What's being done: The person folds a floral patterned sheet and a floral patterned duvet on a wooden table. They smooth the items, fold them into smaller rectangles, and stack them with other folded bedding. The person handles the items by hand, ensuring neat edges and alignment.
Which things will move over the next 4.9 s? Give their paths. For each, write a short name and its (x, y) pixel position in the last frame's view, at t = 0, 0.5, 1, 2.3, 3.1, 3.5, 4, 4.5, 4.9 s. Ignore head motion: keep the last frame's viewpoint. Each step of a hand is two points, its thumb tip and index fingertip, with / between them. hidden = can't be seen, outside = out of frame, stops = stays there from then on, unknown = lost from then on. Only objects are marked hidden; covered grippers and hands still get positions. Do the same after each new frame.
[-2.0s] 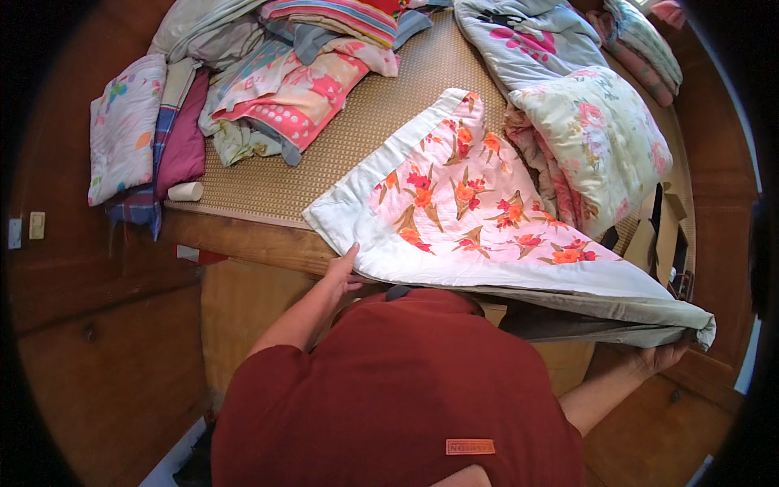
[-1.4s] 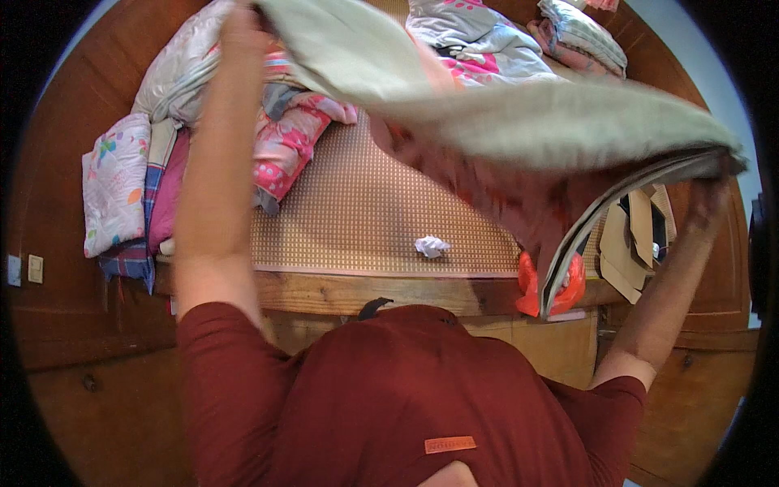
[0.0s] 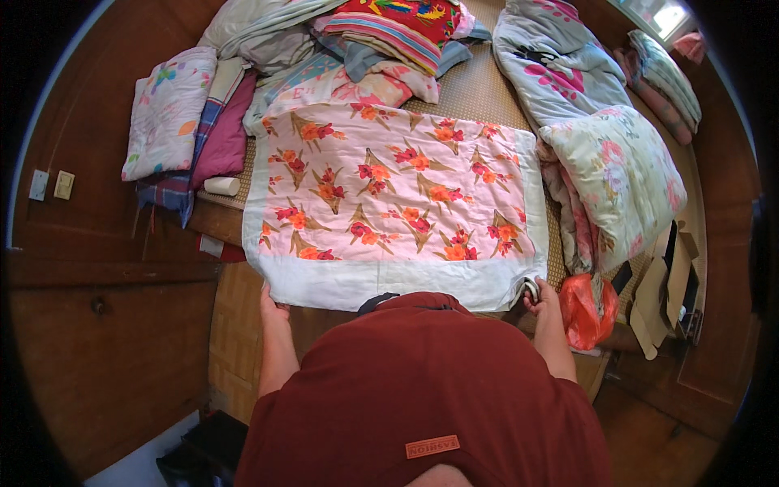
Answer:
pink floral sheet with white border: (392, 201) (384, 79) (448, 167) (345, 170) (338, 165) (337, 156) (336, 147) (521, 157) (603, 305)
left hand: (267, 281)/(272, 278) (93, 129)/(107, 110) (286, 241)/(284, 232) (333, 255)/(331, 245) (352, 240)/(344, 228) (328, 213)/(325, 205) (348, 229)/(347, 205) (294, 191)/(299, 182) (422, 267)/(427, 231)
right hand: (539, 275)/(533, 281) (691, 118)/(684, 103) (651, 240)/(645, 235) (310, 234)/(298, 188) (325, 233)/(322, 180) (349, 213)/(345, 175) (344, 228)/(343, 186) unknown

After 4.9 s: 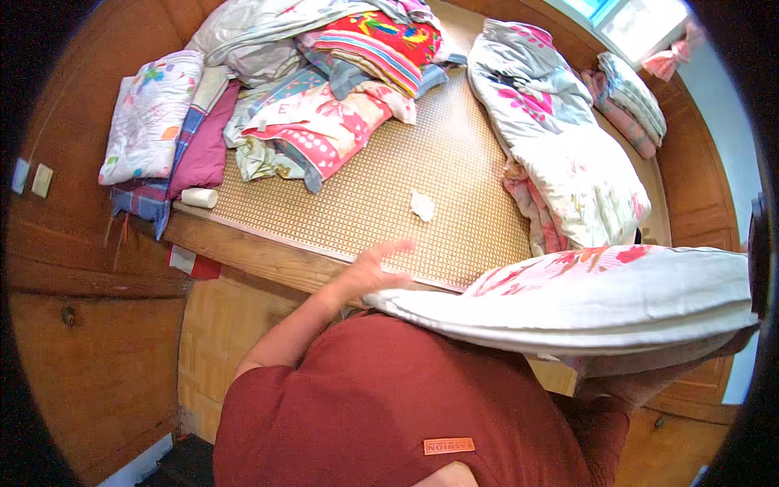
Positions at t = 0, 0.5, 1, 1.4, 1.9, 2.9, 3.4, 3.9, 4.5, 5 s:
pink floral sheet with white border: (584, 298) (575, 233) (473, 181) (417, 234) (415, 237) (376, 224) (325, 175) (272, 213) (311, 233) (329, 237)
left hand: (410, 280)/(412, 246) (375, 208)/(385, 196) (288, 230)/(292, 211) (325, 319)/(326, 302) (324, 294)/(319, 295) (368, 266)/(367, 255) (261, 197)/(264, 157) (274, 299)/(275, 289) (358, 281)/(363, 275) (248, 250)/(242, 247)

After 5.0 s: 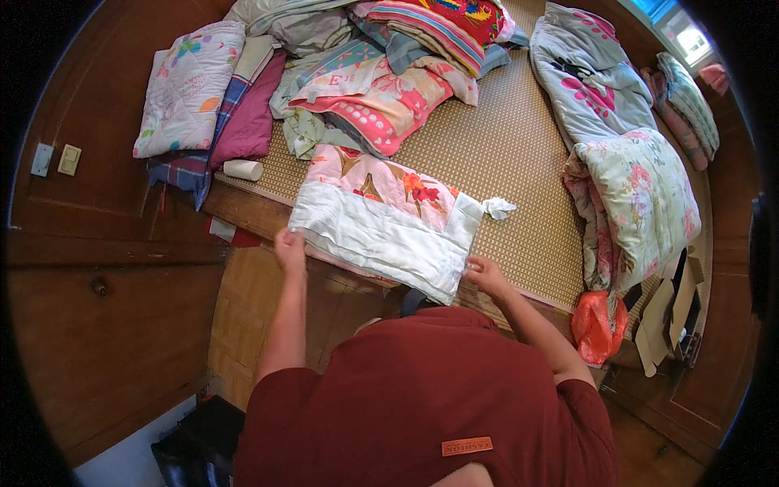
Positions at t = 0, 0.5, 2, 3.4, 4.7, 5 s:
pink floral sheet with white border: (383, 222) (369, 226) (512, 201) (544, 194) (486, 232) (481, 232)
left hand: (297, 229)/(290, 226) (447, 235)/(444, 223) (349, 191)/(363, 188) (387, 147)/(394, 124) (373, 280)/(372, 280) (378, 277)/(377, 276)
right hand: (462, 275)/(466, 261) (449, 229)/(455, 210) (601, 289)/(599, 273) (659, 206)/(646, 192) (552, 306)/(551, 306) (558, 287)/(557, 287)

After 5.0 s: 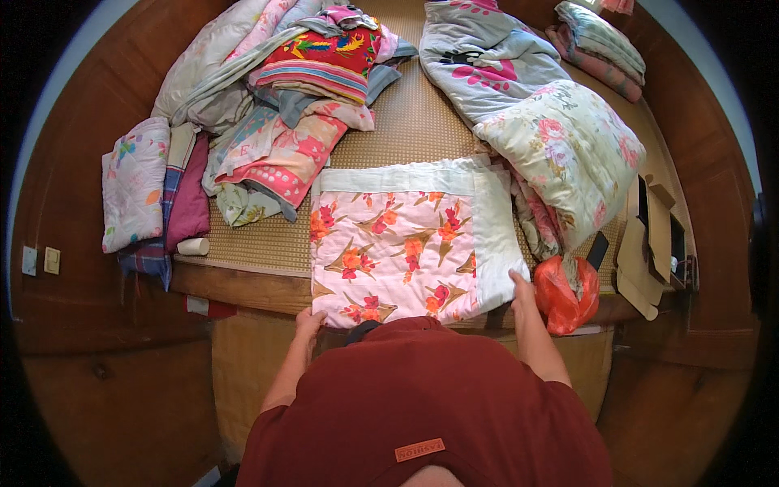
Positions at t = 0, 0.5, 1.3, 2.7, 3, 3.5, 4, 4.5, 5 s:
pink floral sheet with white border: (411, 243) (364, 237) (362, 257) (319, 242) (318, 237) (345, 225) (325, 272) stops
cream floral duvet: (562, 158) (562, 158) (562, 158) (562, 158) (562, 158) (582, 154) (596, 165) (483, 123) (449, 173)
left hand: (327, 311)/(326, 310) (323, 307)/(329, 306) (339, 318)/(342, 311) (328, 295)/(314, 273) (319, 289)/(306, 279) (350, 237)/(338, 218) (539, 195)/(543, 126) (309, 185)/(303, 170) (279, 245)/(270, 241)
right hand: (510, 271)/(512, 272) (342, 281)/(349, 261) (415, 285)/(421, 280) (549, 239)/(554, 239) (576, 236)/(572, 239) (599, 191)/(598, 187) (588, 170)/(574, 158) (284, 141)/(291, 139) (493, 228)/(495, 223)

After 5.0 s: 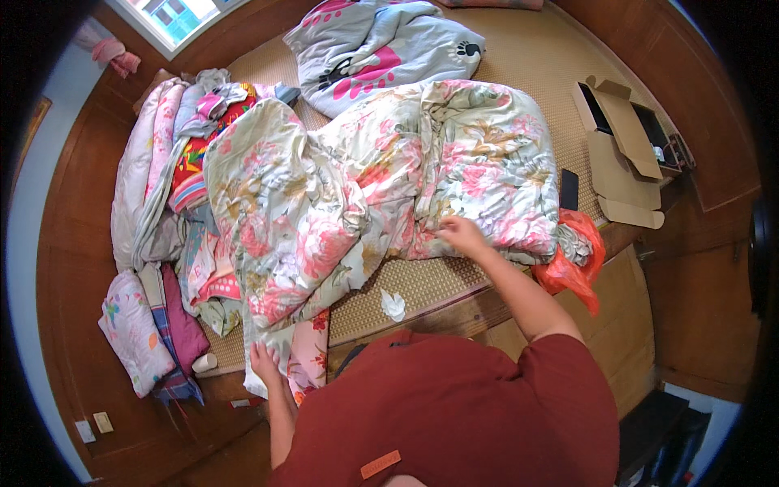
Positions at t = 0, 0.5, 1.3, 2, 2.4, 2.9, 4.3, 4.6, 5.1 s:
cream floral duvet: (377, 195) (382, 193) (356, 190) (382, 230) (390, 224) (381, 237) (478, 204) (475, 200) (487, 198)
left hand: (260, 344)/(254, 341) (267, 309)/(248, 310) (136, 288)/(141, 277) (270, 343)/(250, 345) (282, 338)/(262, 335) (317, 342)/(290, 333) (406, 292)/(392, 281) (396, 317)/(382, 307) (377, 290)/(373, 290)
right hand: (437, 234)/(440, 225) (522, 248)/(517, 253) (564, 134)/(565, 126) (524, 258)/(529, 265) (519, 264)/(521, 269) (472, 283)/(465, 253) (602, 190)/(595, 199) (594, 193)/(588, 197) (615, 89)/(616, 83)

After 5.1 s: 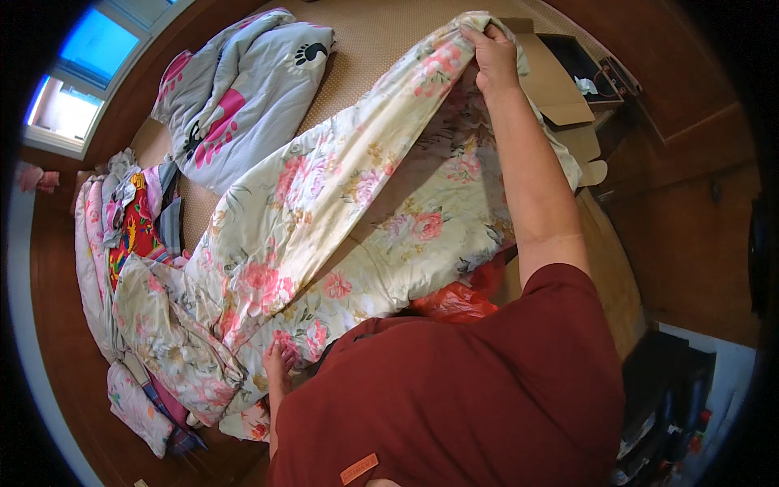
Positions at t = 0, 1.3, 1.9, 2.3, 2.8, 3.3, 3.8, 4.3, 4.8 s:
cream floral duvet: (335, 237) (336, 198) (355, 203) (374, 185) (374, 203) (361, 206) (375, 207) (395, 199) (387, 186)
left hand: (277, 342)/(278, 339) (180, 268)/(188, 257) (257, 282)/(268, 279) (218, 320)/(227, 310) (261, 330)/(267, 328) (264, 325)/(270, 324) (297, 314)/(294, 313) (344, 220)/(350, 204) (386, 255)/(392, 217)
right hand: (466, 33)/(468, 24) (465, 19)/(469, 11) (504, 136)/(504, 138) (532, 88)/(537, 78) (532, 178)/(537, 180) (335, 158)/(333, 151) (362, 195)/(365, 189) (468, 150)/(461, 157) (596, 81)/(593, 85)

